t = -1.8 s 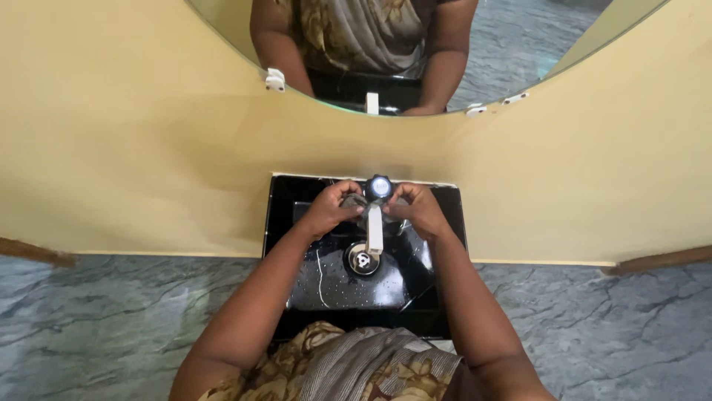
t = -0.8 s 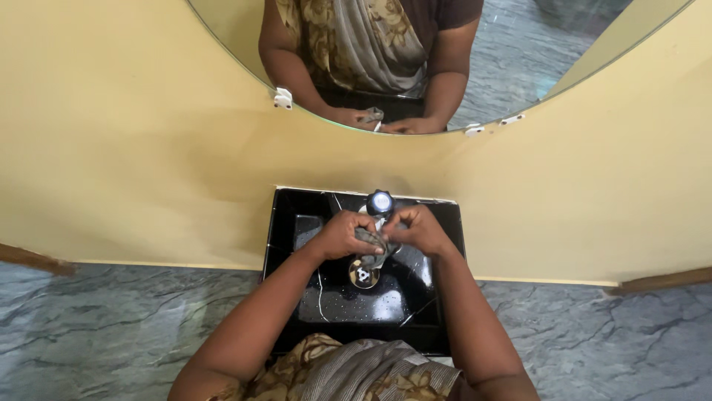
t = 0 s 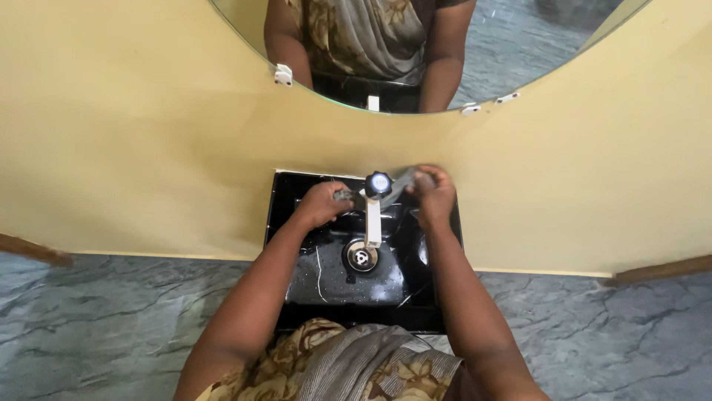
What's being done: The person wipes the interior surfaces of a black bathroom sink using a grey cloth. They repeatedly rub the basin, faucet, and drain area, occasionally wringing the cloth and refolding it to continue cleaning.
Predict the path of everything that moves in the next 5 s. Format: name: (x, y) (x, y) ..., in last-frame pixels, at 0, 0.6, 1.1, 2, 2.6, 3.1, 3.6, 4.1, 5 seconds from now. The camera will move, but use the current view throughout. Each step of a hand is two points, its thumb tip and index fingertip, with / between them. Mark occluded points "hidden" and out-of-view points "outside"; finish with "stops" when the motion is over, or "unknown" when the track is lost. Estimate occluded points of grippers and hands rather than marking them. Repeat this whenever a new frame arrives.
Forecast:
grey cleaning cloth: (395, 189) (346, 193) (335, 187) (351, 209) (351, 203) (356, 209) (358, 216) (387, 204) (358, 178)
left hand: (353, 205)/(350, 197) (317, 167)/(314, 168) (306, 160)/(301, 161) (331, 227)/(324, 229) (334, 219)/(330, 221) (346, 230)/(343, 230) (348, 257)/(348, 255) (357, 259)/(349, 257) (346, 192)/(358, 183)
right hand: (417, 173)/(421, 168) (401, 196)/(399, 195) (386, 215)/(385, 207) (394, 227)/(393, 230) (390, 242)/(386, 239) (387, 236)/(385, 233) (388, 226)/(386, 224) (395, 214)/(391, 205) (385, 196)/(387, 191)

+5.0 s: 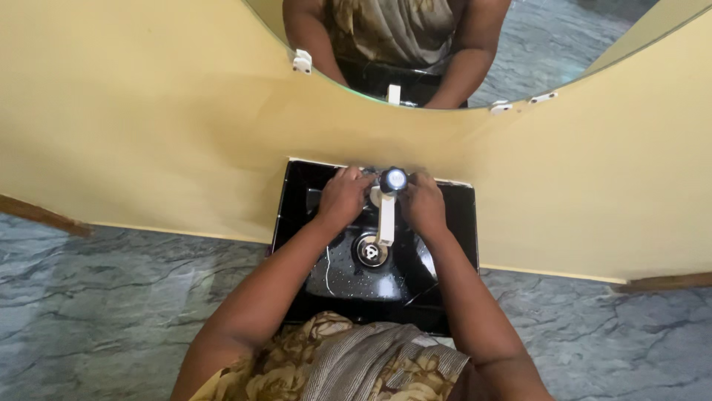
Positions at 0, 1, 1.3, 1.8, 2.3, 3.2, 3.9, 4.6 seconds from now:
left hand: (362, 188)/(375, 180) (366, 180)/(371, 172) (363, 201)/(363, 191) (364, 211)/(367, 199) (361, 207)/(360, 195) (374, 196)/(378, 177) (356, 186)/(362, 179) (355, 183)/(360, 178)
right hand: (402, 194)/(404, 189) (404, 190)/(409, 188) (409, 197)/(407, 196) (404, 212)/(403, 203) (397, 208)/(401, 200) (402, 199)/(403, 171) (409, 194)/(411, 183) (412, 191)/(413, 189)

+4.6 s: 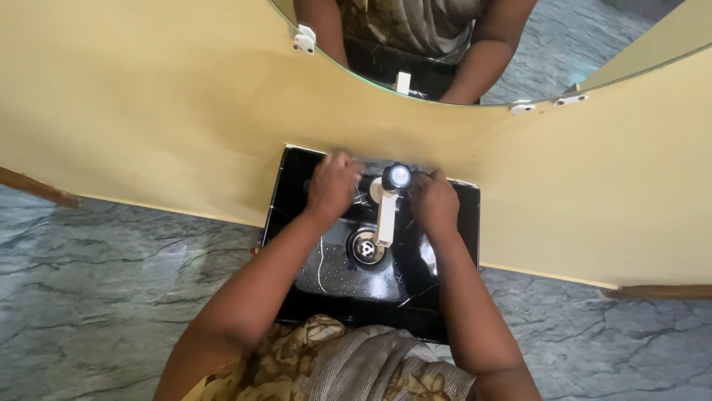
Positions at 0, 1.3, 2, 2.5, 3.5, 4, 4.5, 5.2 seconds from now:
grey cleaning cloth: (376, 168) (380, 181) (375, 173) (329, 258) (366, 299) (367, 346) (389, 316) (317, 322)
left hand: (355, 178)/(360, 173) (365, 196)/(369, 191) (349, 163)/(346, 161) (342, 241)/(346, 227) (293, 299)/(298, 297) (326, 348)/(317, 324) (372, 324)/(370, 319) (308, 357)/(274, 306)
right hand: (412, 189)/(413, 187) (408, 206)/(411, 201) (430, 180)/(429, 169) (353, 273)/(361, 225) (437, 309)/(428, 298) (416, 378)/(417, 342) (416, 350)/(416, 331) (326, 353)/(327, 311)

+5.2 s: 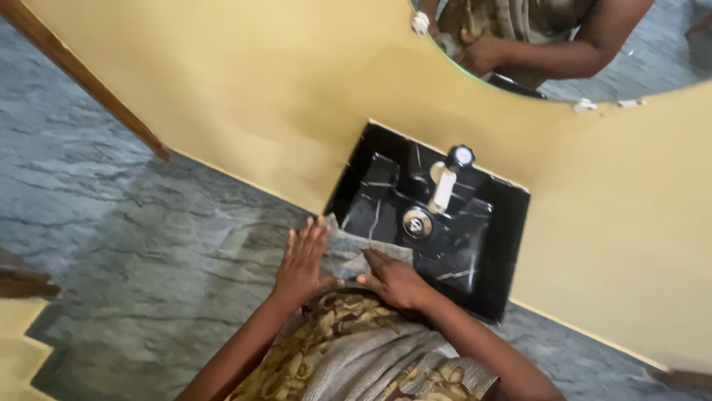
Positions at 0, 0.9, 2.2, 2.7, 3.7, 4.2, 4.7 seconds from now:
grey cleaning cloth: (358, 254) (379, 153) (347, 234) (445, 285) (501, 274) (486, 223) (472, 201)
left hand: (343, 282)/(325, 228) (377, 145)/(371, 128) (350, 253)/(346, 239) (449, 290)/(449, 294) (472, 305)/(471, 240) (542, 235)/(505, 222) (544, 206)/(505, 197)
right hand: (361, 280)/(368, 251) (364, 149)/(377, 143) (340, 289)/(344, 249) (454, 363)/(441, 297) (519, 343)/(540, 298) (520, 228)/(495, 218) (506, 194)/(482, 192)

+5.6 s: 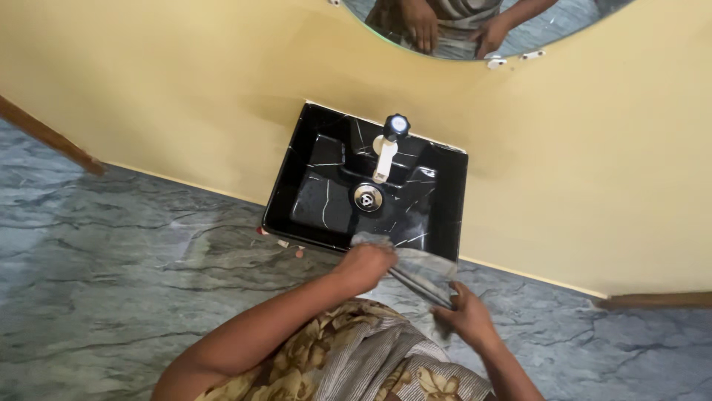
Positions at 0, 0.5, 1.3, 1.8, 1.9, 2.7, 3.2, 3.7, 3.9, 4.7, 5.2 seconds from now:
grey cleaning cloth: (412, 265) (374, 195) (340, 152) (336, 159) (340, 175) (393, 244) (366, 200) (369, 190) (382, 197) (428, 164) (425, 173)
left hand: (380, 267)/(388, 264) (320, 193)/(333, 183) (329, 161)/(325, 142) (328, 170)/(325, 151) (336, 198)/(330, 177) (361, 258)/(365, 251) (346, 220)/(344, 200) (375, 204)/(350, 161) (383, 210)/(364, 172) (429, 199)/(423, 164) (420, 217)/(417, 178)
right hand: (433, 308)/(449, 284) (400, 228)/(406, 189) (316, 174)/(322, 141) (314, 183)/(317, 149) (330, 208)/(324, 178) (422, 284)/(397, 245) (393, 240)/(393, 196) (365, 216)/(378, 183) (372, 222)/(381, 185) (424, 194)/(427, 167) (417, 213)/(425, 173)

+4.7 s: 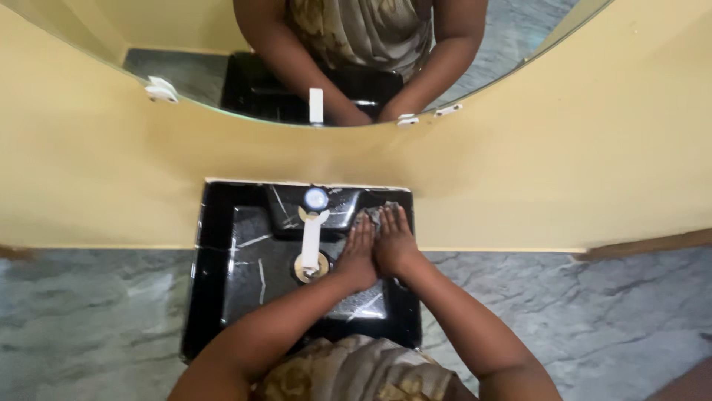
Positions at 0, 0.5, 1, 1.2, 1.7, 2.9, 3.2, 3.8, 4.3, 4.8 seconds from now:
grey cleaning cloth: (377, 223) (375, 234) (284, 277) (273, 267) (352, 276) (227, 289) (239, 219) (250, 209) (231, 299) (267, 320)
left hand: (384, 261)/(372, 223) (378, 283)/(368, 237) (279, 314)/(278, 261) (281, 302)/(261, 243) (356, 315)/(347, 262) (212, 311)/(210, 287) (225, 233)/(225, 216) (236, 211)/(235, 187) (223, 322)/(219, 284) (228, 341)/(224, 298)
right hand: (378, 258)/(377, 224) (373, 283)/(375, 235) (282, 336)/(281, 289) (276, 312)/(274, 271) (349, 321)/(354, 281) (212, 302)/(226, 274) (208, 230)/(224, 208) (218, 218)/(244, 190) (215, 354)/(223, 299) (315, 337)/(292, 294)

